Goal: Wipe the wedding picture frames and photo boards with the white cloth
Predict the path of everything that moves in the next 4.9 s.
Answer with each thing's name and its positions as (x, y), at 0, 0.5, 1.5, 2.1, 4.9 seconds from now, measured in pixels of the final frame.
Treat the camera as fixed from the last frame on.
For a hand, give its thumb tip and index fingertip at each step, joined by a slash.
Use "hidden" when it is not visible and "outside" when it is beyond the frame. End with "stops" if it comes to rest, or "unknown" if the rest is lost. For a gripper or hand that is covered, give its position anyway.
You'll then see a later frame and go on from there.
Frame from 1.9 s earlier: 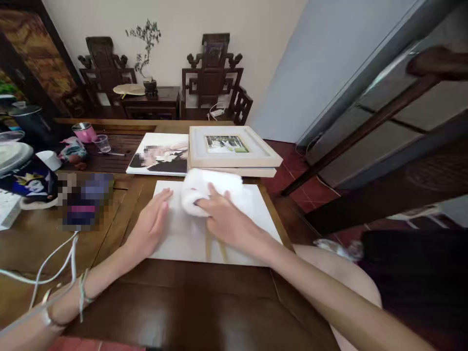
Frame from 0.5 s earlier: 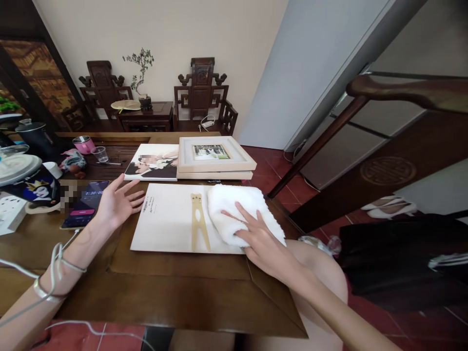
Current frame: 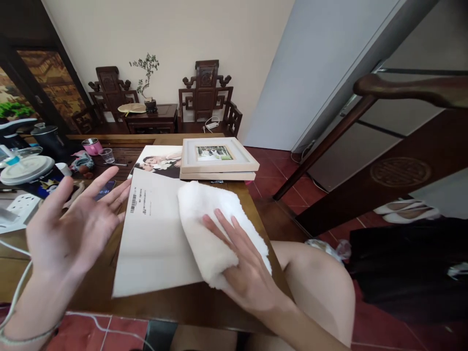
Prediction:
white cloth: (218, 230) (310, 204) hidden (246, 245) (246, 245)
dark wedding photo board with white back: (174, 232) (259, 157) (142, 251) (127, 248) (154, 182)
left hand: (73, 172)/(118, 168) (155, 245)/(153, 223) (110, 308)/(114, 269) (102, 285)/(102, 280) (148, 173)/(152, 175)
right hand: (216, 267)/(224, 287) (250, 197)/(261, 193) unknown

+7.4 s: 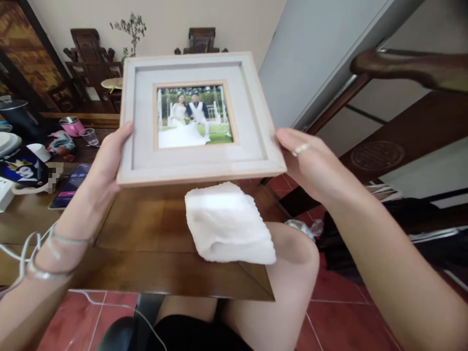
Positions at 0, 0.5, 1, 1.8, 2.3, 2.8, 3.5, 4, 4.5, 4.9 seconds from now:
white cloth: (227, 223) (231, 222) (237, 228) (229, 225) (225, 215) (302, 229) (272, 193) (247, 202) (252, 200) (244, 194)
wooden frame with photo of couple seated on a lawn: (194, 116) (132, 205) hidden hidden hidden hidden (181, 217) (167, 219) stops
left hand: (132, 123)/(148, 129) (68, 229)/(80, 216) unknown
right hand: (270, 134)/(261, 146) (249, 229)/(260, 235) (272, 249)/(288, 267) (268, 229)/(277, 226) (214, 246)/(210, 257) (332, 197)/(342, 201) (266, 212)/(301, 165) (241, 222)/(268, 187) (258, 210)/(278, 181) (270, 186)/(270, 185)

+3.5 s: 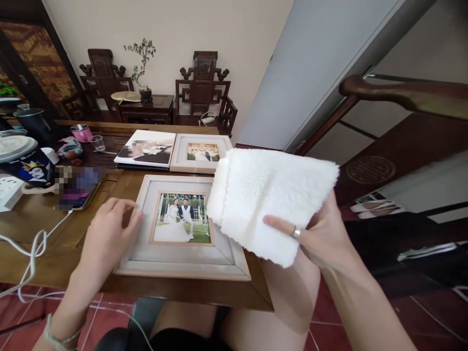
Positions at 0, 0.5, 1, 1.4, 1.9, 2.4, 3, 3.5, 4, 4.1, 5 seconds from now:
white cloth: (269, 200) (245, 207) (249, 204) (242, 198) (233, 195) (238, 198) (228, 201) (220, 180) (222, 193) (225, 208) (228, 219)
wooden frame with photo of couple seated on a lawn: (183, 218) (171, 217) (171, 217) (171, 217) (171, 217) (171, 217) (183, 217) (182, 217) stops
left hand: (149, 213)/(142, 214) (202, 206)/(198, 213) (203, 202)/(200, 210) (200, 188)/(195, 200) (193, 182)/(191, 170) (189, 183)/(173, 161) (152, 215)/(153, 199) (143, 218)/(157, 206) (143, 213)/(157, 202) (144, 214)/(157, 202) (142, 218)/(154, 201)
right hand: (263, 216)/(294, 174) (239, 225)/(265, 193) (255, 214)/(274, 188) (264, 190)/(265, 190) (261, 170)/(262, 183) (238, 207)/(249, 170) (244, 225)/(219, 225) (229, 200)/(201, 191) (233, 216)/(202, 209) (234, 233)/(204, 228) (242, 255)/(201, 241)

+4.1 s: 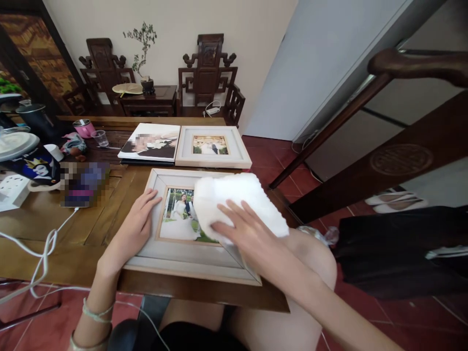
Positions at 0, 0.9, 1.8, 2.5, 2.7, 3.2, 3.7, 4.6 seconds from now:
white cloth: (235, 205) (239, 218) (227, 189) (200, 147) (194, 163) (229, 170) (238, 180) (231, 216)
wooden frame with photo of couple seated on a lawn: (186, 214) (187, 216) (189, 213) (194, 202) (195, 202) (194, 198) (193, 197) (186, 194)
left hand: (150, 211)/(163, 199) (147, 215)/(160, 198) (147, 215)/(163, 194) (158, 195)/(169, 188) (160, 191)/(170, 185) (158, 195)/(171, 183) (159, 193)/(169, 181) (160, 186)/(167, 175)
right hand: (247, 232)/(213, 226) (257, 256)/(211, 240) (242, 218)/(207, 206) (207, 172)/(180, 166) (196, 179)/(175, 176) (238, 192)/(206, 185) (245, 206)/(214, 198) (207, 246)/(214, 251)

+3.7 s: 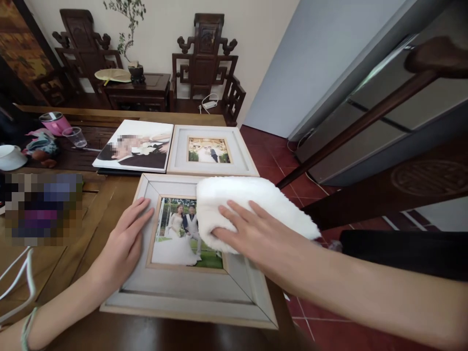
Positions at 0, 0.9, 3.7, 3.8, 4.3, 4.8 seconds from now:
white cloth: (249, 211) (241, 273) (250, 282) (245, 230) (223, 177) (268, 285)
wooden frame with photo of couple seated on a lawn: (187, 233) (179, 229) (186, 226) (181, 232) (189, 231) (186, 230)
right hand: (258, 250)/(215, 234) (209, 340)/(218, 337) (259, 321)/(213, 298) (265, 281)/(209, 244) (226, 205)/(196, 197) (233, 312)/(219, 299)

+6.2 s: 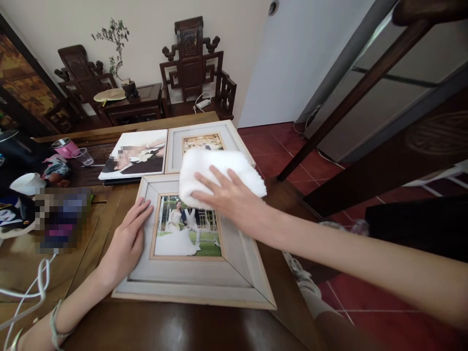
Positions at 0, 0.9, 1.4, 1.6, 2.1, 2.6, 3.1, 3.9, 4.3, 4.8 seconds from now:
white cloth: (218, 175) (207, 198) (202, 226) (201, 179) (204, 261) (183, 178) (183, 247) (226, 253) (183, 254) (274, 231)
wooden frame with photo of couple seated on a lawn: (186, 226) (185, 230) (184, 226) (186, 225) (185, 212) (184, 231) (180, 223) (178, 223) (183, 220) (184, 226)
left hand: (143, 224)/(155, 207) (142, 224)/(156, 206) (144, 224)/(156, 206) (145, 224)/(155, 206) (144, 223)/(156, 204) (143, 221)/(148, 200) (140, 219)/(145, 198) (142, 223)/(154, 207) stops
right hand: (232, 204)/(191, 194) (203, 232)/(179, 225) (208, 259)/(175, 256) (209, 202)/(177, 199) (181, 303)/(174, 301) (174, 208)/(160, 206) (164, 296)/(161, 294) (202, 315)/(194, 307) (191, 326)/(156, 299) (271, 271)/(246, 277)

